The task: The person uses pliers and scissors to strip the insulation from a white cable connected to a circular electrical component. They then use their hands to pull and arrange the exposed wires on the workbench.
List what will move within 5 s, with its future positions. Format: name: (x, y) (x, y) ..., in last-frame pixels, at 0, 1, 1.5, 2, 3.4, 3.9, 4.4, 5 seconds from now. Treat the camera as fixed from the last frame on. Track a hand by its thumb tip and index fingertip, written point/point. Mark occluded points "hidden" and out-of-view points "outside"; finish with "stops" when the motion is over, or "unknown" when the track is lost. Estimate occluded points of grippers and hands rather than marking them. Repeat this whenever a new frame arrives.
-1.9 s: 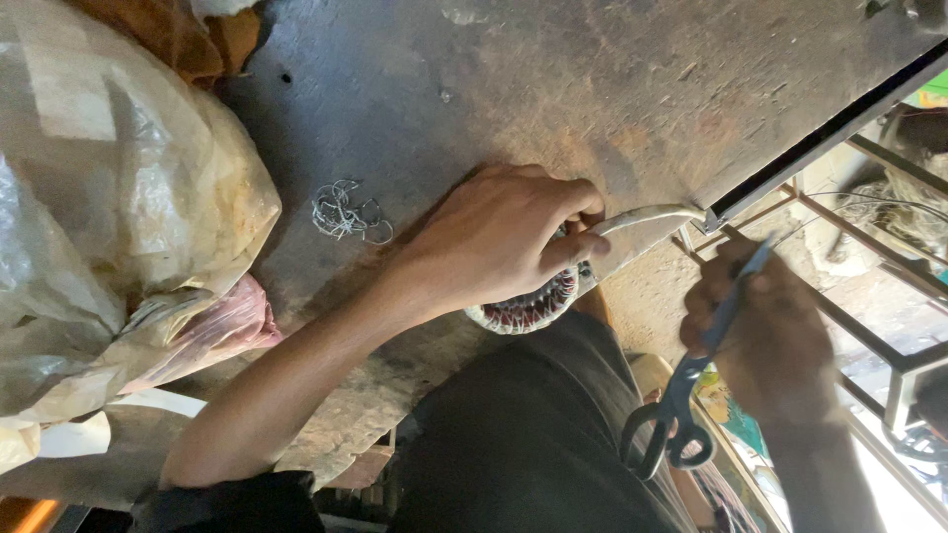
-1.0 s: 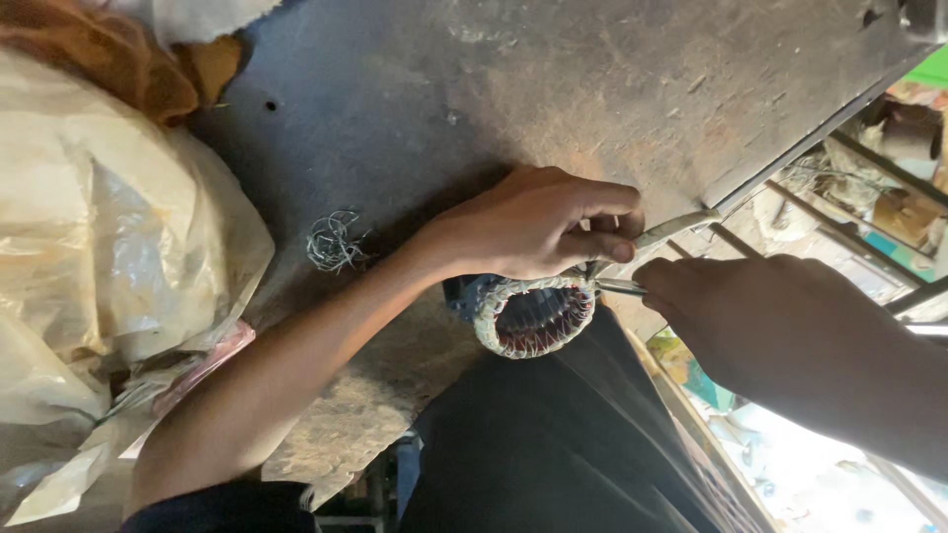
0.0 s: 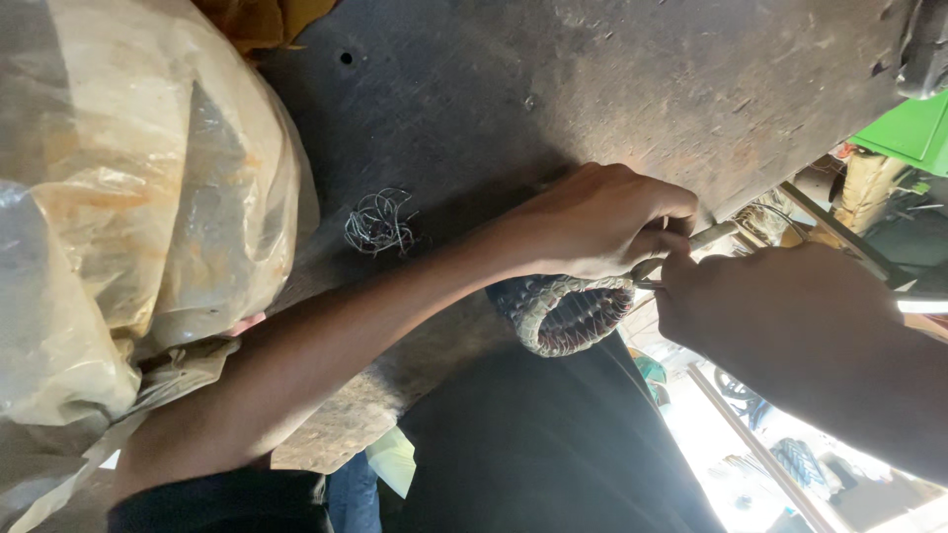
motor stator with white cable: (563, 306) (579, 280) (532, 362) (433, 440) hidden hidden hidden hidden
large black-handled scissors: (649, 284) (687, 261) (648, 327) (723, 152) hidden hidden hidden hidden
left hand: (674, 253)/(673, 251) (689, 252)/(672, 248) (602, 321)/(590, 292) (504, 353)/(472, 361) (654, 298)/(639, 274) (658, 285)/(637, 276) (635, 283)/(623, 279) (539, 406)/(539, 411)
right hand: (739, 320)/(697, 258) (672, 295)/(687, 301) (634, 340)/(619, 322) (573, 210)/(563, 181) (610, 245)/(599, 243) (487, 306)/(488, 308) (567, 293)/(569, 293) (529, 407)/(533, 410)

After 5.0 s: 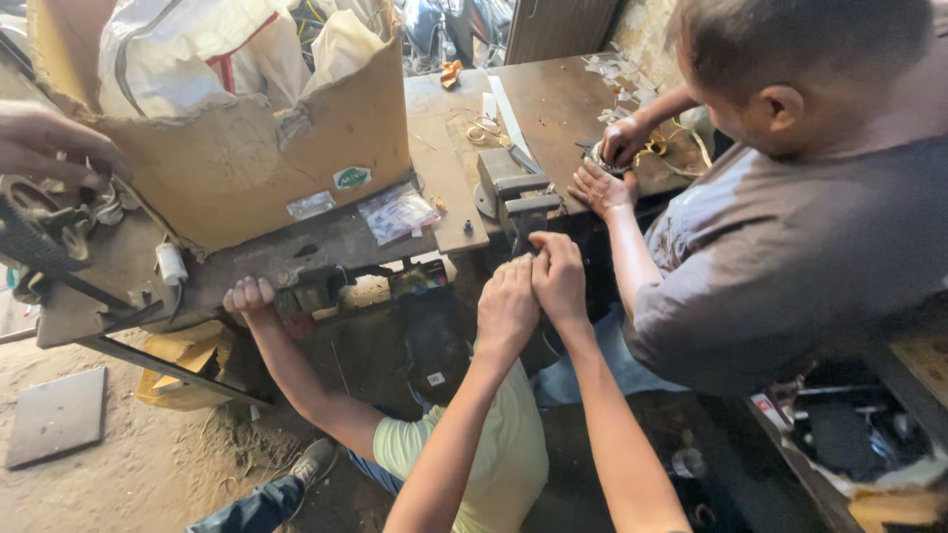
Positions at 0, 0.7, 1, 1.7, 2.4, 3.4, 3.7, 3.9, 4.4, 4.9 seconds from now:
brass-handled scissors: (504, 144) (530, 171) (538, 130) (723, 499) (549, 253) (331, 493) (312, 532) outside outside outside
left hand: (533, 280)/(530, 250) (538, 271)/(530, 238) (549, 267)/(542, 236) (707, 479)/(685, 463) (595, 364)/(553, 365) outside outside outside outside outside
right hand: (542, 249)/(535, 236) (549, 211)/(557, 197) (560, 154)/(566, 144) (780, 470)/(726, 441) (502, 238)/(499, 247) (342, 509)/(356, 507) outside/(346, 527) outside outside outside

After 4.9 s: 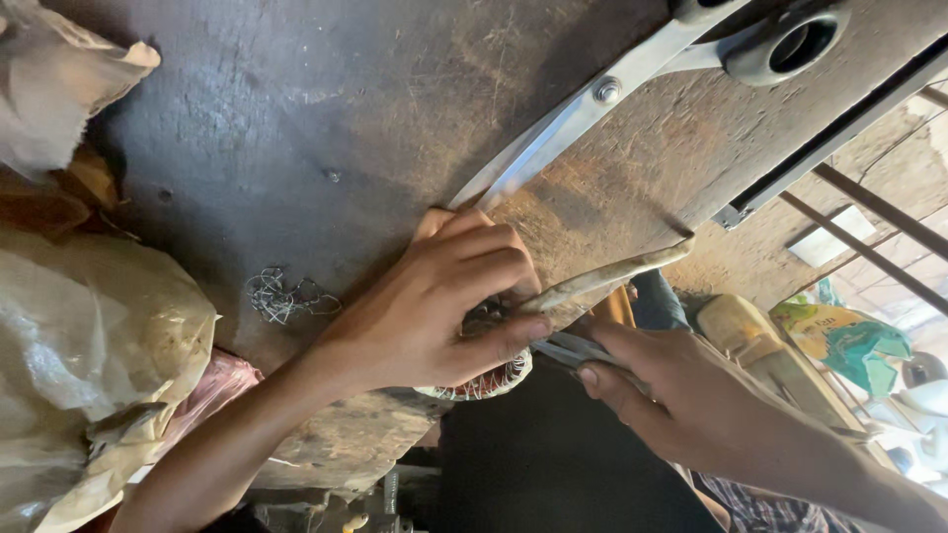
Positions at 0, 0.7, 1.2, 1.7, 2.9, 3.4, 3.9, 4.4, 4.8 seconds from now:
motor stator with white cable: (486, 348) (519, 310) (516, 301) (534, 288) (495, 270) (506, 270) (562, 304) (571, 272) (548, 253)
brass-handled scissors: (585, 352) (560, 341) (543, 344) (592, 346) (534, 328) (538, 326) (597, 342) (738, 418) (754, 403)
left hand: (538, 335)/(511, 310) (507, 311)/(487, 305) (518, 300)/(487, 299) (528, 291)/(507, 278) (520, 271)/(499, 265) (519, 271)/(500, 267) (553, 291)/(529, 274) (545, 272)/(525, 260) (544, 262)/(534, 239)
right hand: (579, 379)/(579, 364) (573, 372)/(571, 354) (553, 372)/(569, 366) (588, 366)/(572, 352) (560, 359)/(573, 361) (530, 343)/(558, 342) (601, 369)/(586, 322) (593, 393)/(559, 303) (584, 384)/(570, 294)

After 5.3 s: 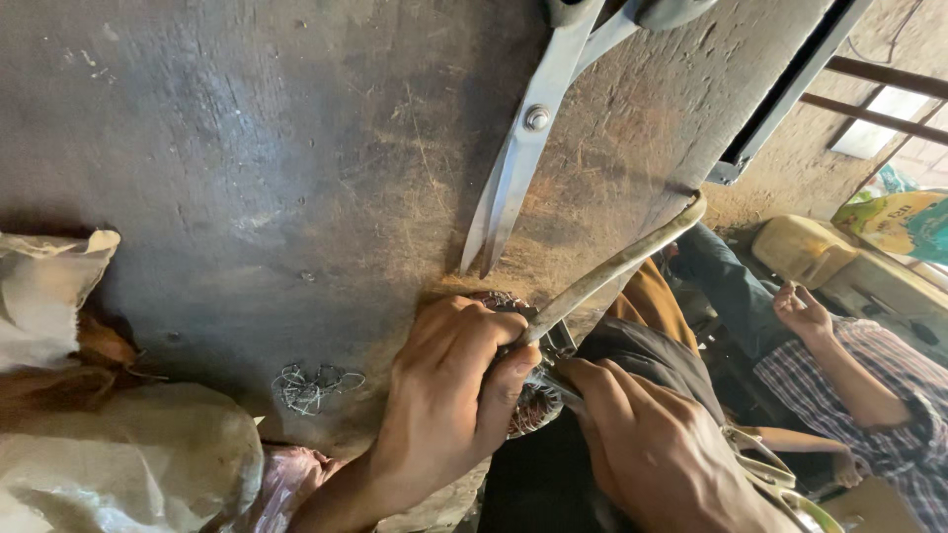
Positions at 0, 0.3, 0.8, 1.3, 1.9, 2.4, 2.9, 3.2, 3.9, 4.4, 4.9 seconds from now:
motor stator with white cable: (526, 378) (525, 380) (527, 393) (523, 389) (522, 378) (533, 399) (546, 397) (554, 387) (576, 364) (555, 358) (565, 349)
brass-handled scissors: (726, 449) (752, 446) (770, 450) (780, 434) (722, 425) (735, 410) (760, 431) (709, 414) (810, 412) (812, 384) (787, 407)
left hand: (529, 347)/(514, 337) (526, 350)/(511, 335) (519, 352)/(508, 339) (513, 346)/(505, 336) (505, 339)/(496, 335) (514, 350)/(506, 345) (530, 352)/(518, 343) (561, 356)/(544, 344) (578, 351)/(557, 333) (563, 335)/(550, 331) (577, 342)/(555, 334)
right hand: (576, 413)/(574, 371) (564, 398)/(591, 391) (590, 407)/(577, 355) (606, 430)/(560, 344) (583, 407)/(553, 343) (563, 396)/(579, 367) (800, 344)/(731, 339) (708, 372)/(656, 346) (669, 406)/(631, 349) (654, 455)/(614, 353) (646, 409)/(610, 350)

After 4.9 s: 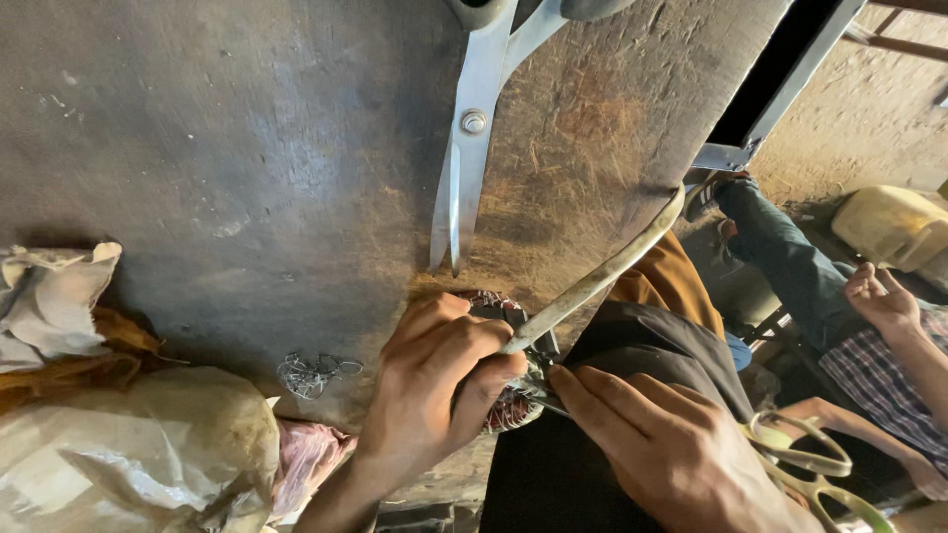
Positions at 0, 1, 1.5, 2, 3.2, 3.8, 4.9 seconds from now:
motor stator with white cable: (504, 367) (501, 385) (508, 378) (506, 367) (506, 343) (523, 368) (531, 358)
brass-handled scissors: (748, 444) (711, 445) (630, 397) (780, 434) (717, 400) (812, 426) (757, 441)
left hand: (515, 361)/(496, 351) (506, 360)/(496, 354) (496, 353)/(491, 345) (498, 359)/(475, 329) (493, 339)/(482, 325) (500, 348)/(483, 329) (505, 345)/(493, 333)
right hand: (602, 429)/(558, 369) (554, 404)/(580, 404) (637, 424)/(613, 367) (622, 439)/(577, 358) (574, 388)/(580, 359) (661, 421)/(640, 357) (627, 427)/(591, 357)

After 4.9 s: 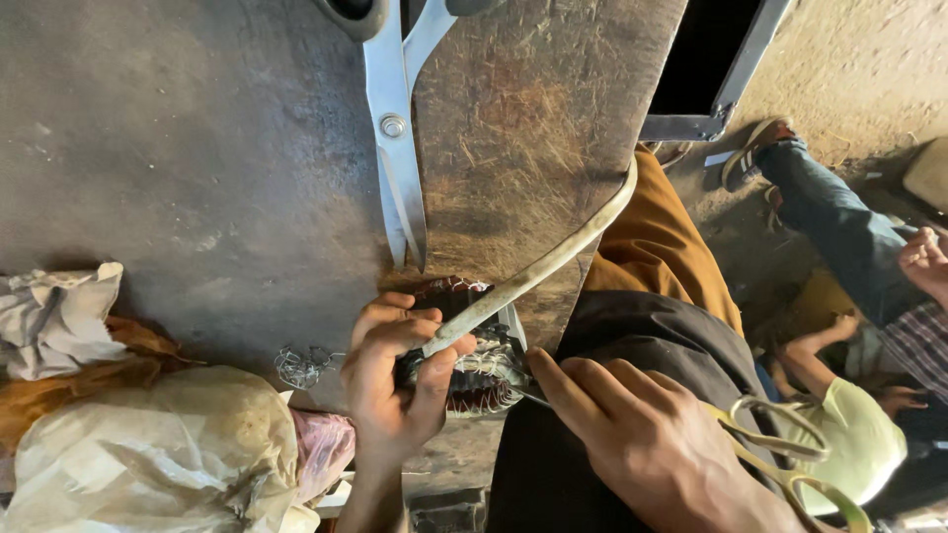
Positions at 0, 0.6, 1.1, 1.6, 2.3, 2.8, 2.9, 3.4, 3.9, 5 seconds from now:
motor stator with white cable: (471, 352) (468, 365) (468, 367) (472, 361) (493, 362) (496, 370) (495, 373) (487, 377) (492, 387) (472, 368)
brass-handled scissors: (718, 429) (714, 447) (575, 357) (712, 445) (711, 419) (725, 463) (734, 477) (547, 371) (660, 346) (730, 460)
left hand: (445, 341)/(429, 330) (431, 345)/(419, 332) (436, 347)/(422, 326) (431, 338)/(418, 326) (454, 346)/(441, 334) (442, 354)/(425, 334) (445, 351)/(428, 333) (439, 351)/(425, 335) (499, 427)/(463, 410) (541, 395)/(491, 392)
right hand: (588, 418)/(540, 348) (544, 398)/(552, 374) (580, 383)/(577, 354) (581, 427)/(550, 363) (586, 419)/(559, 358) (560, 409)/(562, 366) (557, 410)/(559, 365) (553, 392)/(576, 381) (645, 380)/(650, 353) (590, 420)/(595, 370)

